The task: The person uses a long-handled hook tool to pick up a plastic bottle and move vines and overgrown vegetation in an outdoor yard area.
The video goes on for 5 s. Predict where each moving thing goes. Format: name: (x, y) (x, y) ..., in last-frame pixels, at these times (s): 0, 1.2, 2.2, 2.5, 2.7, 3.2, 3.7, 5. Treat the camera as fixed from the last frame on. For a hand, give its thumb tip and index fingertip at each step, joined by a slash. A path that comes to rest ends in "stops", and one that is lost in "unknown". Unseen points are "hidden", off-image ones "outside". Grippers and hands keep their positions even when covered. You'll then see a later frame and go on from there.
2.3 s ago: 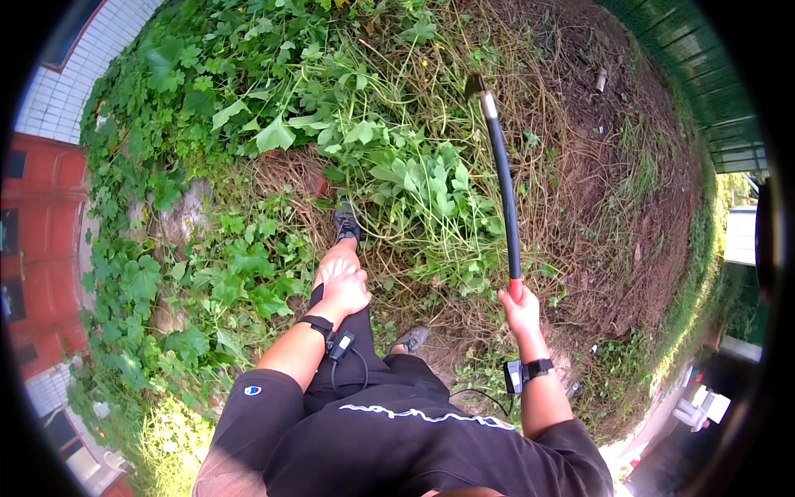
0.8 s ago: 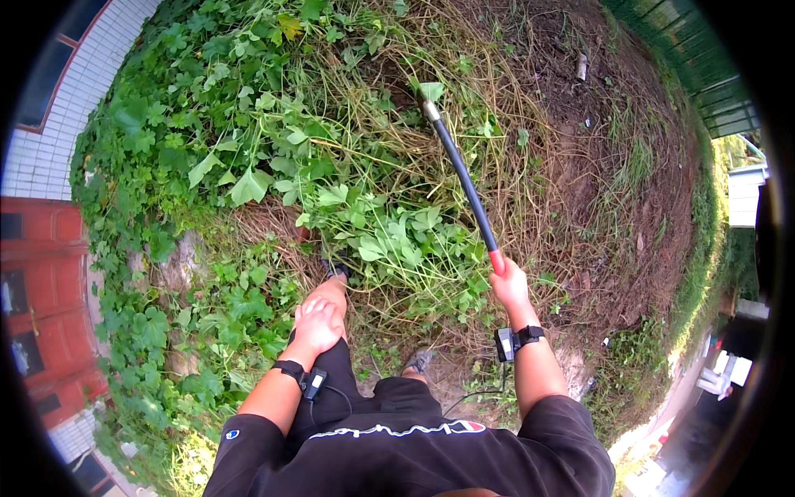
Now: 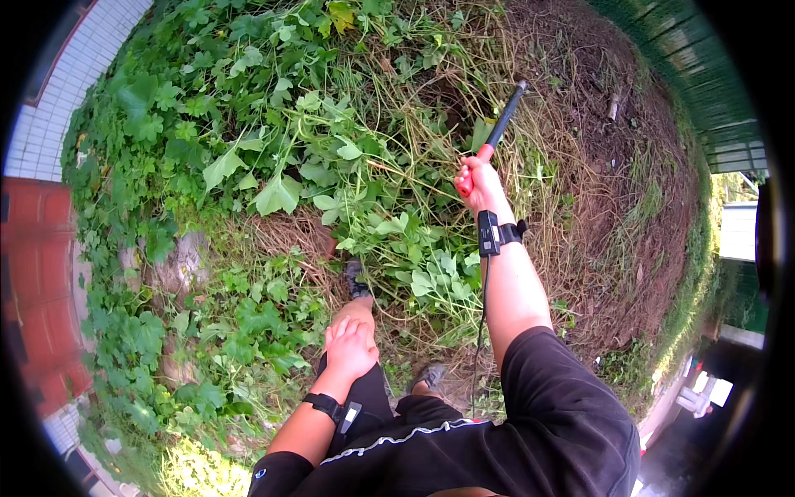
long sickle with black shaft and red grip: (496, 134) (582, 385) (577, 337) (536, 370) (558, 349) (458, 215) (509, 328) (469, 386)
tangled bundle of green and dry vines: (416, 211) (490, 284) (470, 264) (477, 279) (464, 278) (423, 240) (480, 334) (443, 368)
left hand: (372, 347)/(365, 325) (398, 371)/(390, 354) (389, 371)/(382, 353) (398, 371)/(390, 353) (393, 372)/(384, 350) unknown
right hand: (463, 159)/(467, 161) (541, 435)/(545, 435) (585, 395)/(586, 393) (531, 432)/(532, 429) (530, 422)/(534, 416) (432, 274)/(435, 274) (506, 378)/(511, 371) (497, 421)/(495, 422)

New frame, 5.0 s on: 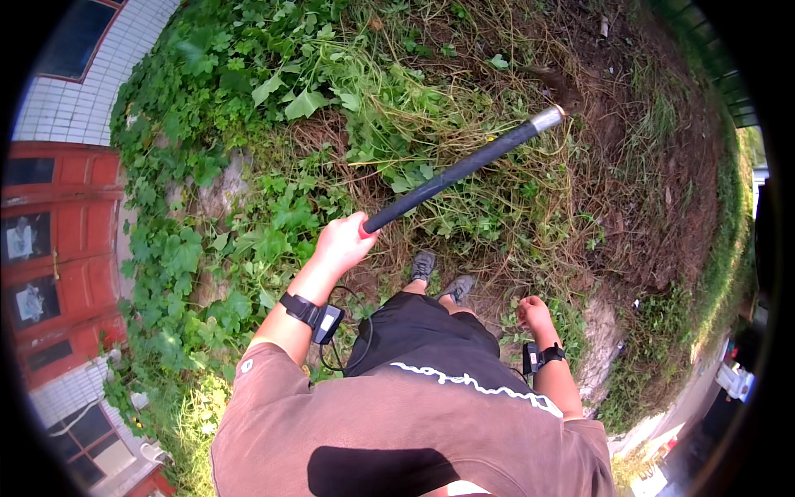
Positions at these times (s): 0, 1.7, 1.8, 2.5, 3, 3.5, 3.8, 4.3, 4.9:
long sickle with black shaft and red grip: (460, 170) (336, 350) (335, 363) (377, 324) (372, 141) (507, 274) (526, 333) (513, 338) (518, 341)
tangled bundle of green and dry vines: (429, 143) (416, 201) (419, 202) (467, 227) (504, 208) (526, 240) (553, 304) (544, 313) (562, 320)
left hand: (377, 231)/(365, 230) (342, 400)/(338, 401) (343, 413)/(340, 415) (394, 365)/(393, 365) (409, 169)/(404, 176) (510, 316)/(508, 313) (524, 366)/(522, 365) (507, 366)/(504, 367) (512, 357)/(509, 360)
right hand: (521, 300)/(520, 304) (558, 362)/(558, 363) (561, 365)/(561, 366) (564, 366)/(563, 368) (574, 397)/(571, 397) (562, 411)/(560, 410) (577, 409)/(575, 408) (575, 406)/(572, 405) (563, 430)/(560, 428)

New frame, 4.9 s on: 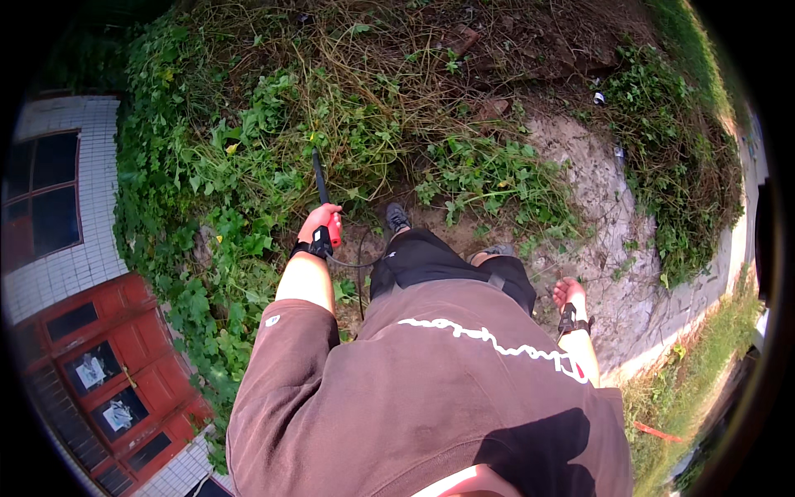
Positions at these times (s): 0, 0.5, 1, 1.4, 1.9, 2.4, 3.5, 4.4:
long sickle with black shaft and red grip: (323, 189) (387, 182) (489, 159) (583, 151) (718, 221) hidden (707, 268) (553, 384)
tangled bundle of green and dry vines: (311, 139) (354, 133) (434, 99) (496, 91) (612, 164) (745, 206) (664, 140) (664, 140)
left hand: (341, 208)/(336, 212) (404, 193)/(402, 196) (498, 177)/(498, 182) (583, 160)/(587, 166) (719, 219)/(720, 221) (758, 260)/(758, 261) (700, 292)/(698, 293) (567, 398)/(564, 400)
right hand: (568, 279)/(564, 278) (607, 369)/(604, 368) (661, 338)/(658, 337) (693, 320)/(691, 319) (716, 291)/(714, 290) (713, 308)/(712, 309) (695, 344)/(693, 344) (643, 281)/(643, 280)

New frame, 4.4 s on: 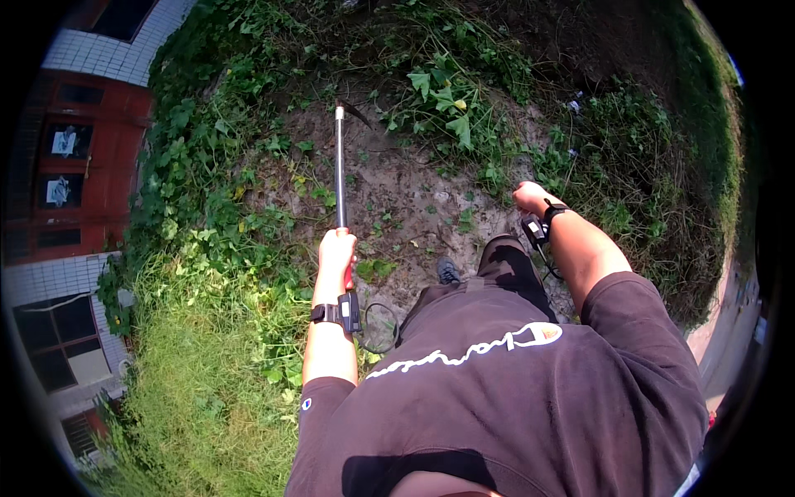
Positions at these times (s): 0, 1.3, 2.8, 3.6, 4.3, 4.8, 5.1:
long sickle with black shaft and red grip: (340, 186) outside (300, 29) outside outside outside (455, 37)
bunch of broad-leaved vines with yellow flower: (450, 93) (450, 93) (391, 24) outside (389, 10) (416, 26) (408, 32)
left hand: (354, 235)/(351, 238) outside (290, 53)/(288, 55) outside outside (403, 6)/(402, 5) (419, 49)/(419, 50)
right hand: (517, 198)/(519, 202) (433, 131)/(432, 135) (443, 176)/(442, 179) (418, 37)/(417, 39) (412, 63)/(411, 65) (440, 119)/(438, 121) (453, 192)/(449, 194)

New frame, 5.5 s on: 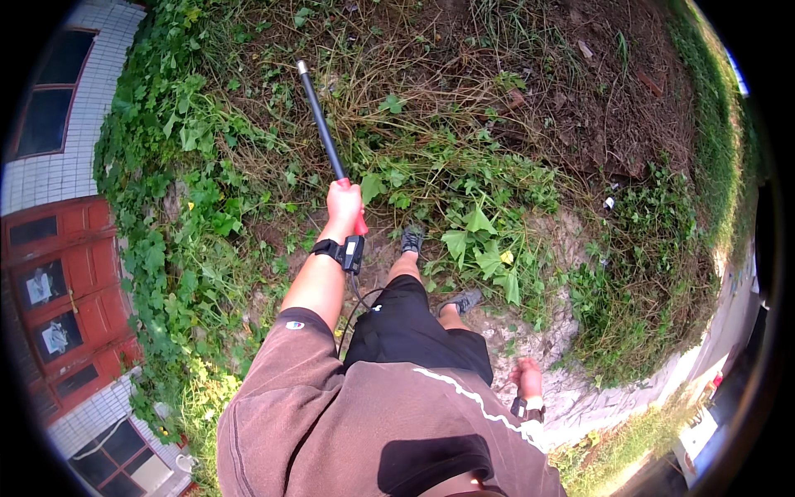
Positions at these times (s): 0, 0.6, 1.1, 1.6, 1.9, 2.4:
long sickle with black shaft and red grip: (328, 143) (395, 176) (462, 260) (427, 265) (486, 279) (612, 361)
bunch of broad-leaved vines with yellow flower: (466, 199) (480, 203) (504, 239) (501, 246) (518, 251) (565, 305)
left hand: (358, 187)/(353, 187) (407, 216)/(405, 217) (477, 292)/(473, 294) (449, 280)/(443, 287) (510, 297)/(509, 300) (624, 378)/(623, 381)
right hand: (522, 360)/(520, 359) (514, 376)/(511, 375) (533, 418)/(531, 418) (539, 398)/(538, 392) (556, 405)/(555, 402) (578, 448)/(577, 446)

